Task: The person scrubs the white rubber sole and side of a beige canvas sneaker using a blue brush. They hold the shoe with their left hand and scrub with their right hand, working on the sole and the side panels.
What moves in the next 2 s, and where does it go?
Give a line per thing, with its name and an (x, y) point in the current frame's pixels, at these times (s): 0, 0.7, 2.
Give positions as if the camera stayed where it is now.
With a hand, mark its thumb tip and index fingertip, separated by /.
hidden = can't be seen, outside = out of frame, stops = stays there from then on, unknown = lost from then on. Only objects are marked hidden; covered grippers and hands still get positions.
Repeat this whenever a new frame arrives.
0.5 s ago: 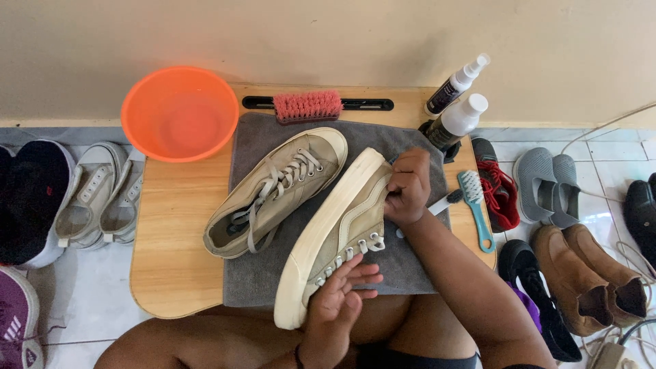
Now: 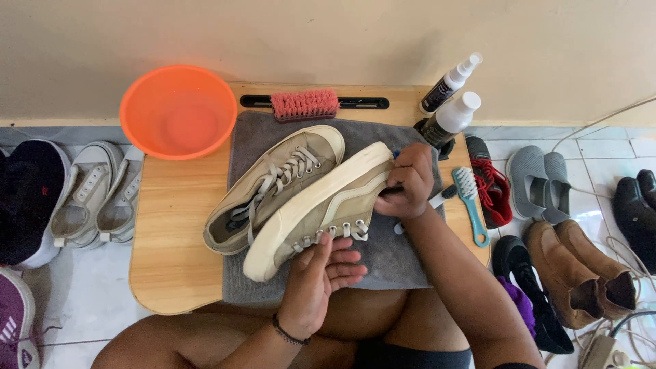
left hand: (322, 236)/(351, 244) (350, 248)/(356, 222) (358, 234)/(368, 242)
right hand: (363, 192)/(391, 183) (365, 186)/(370, 181) (403, 223)/(419, 212)

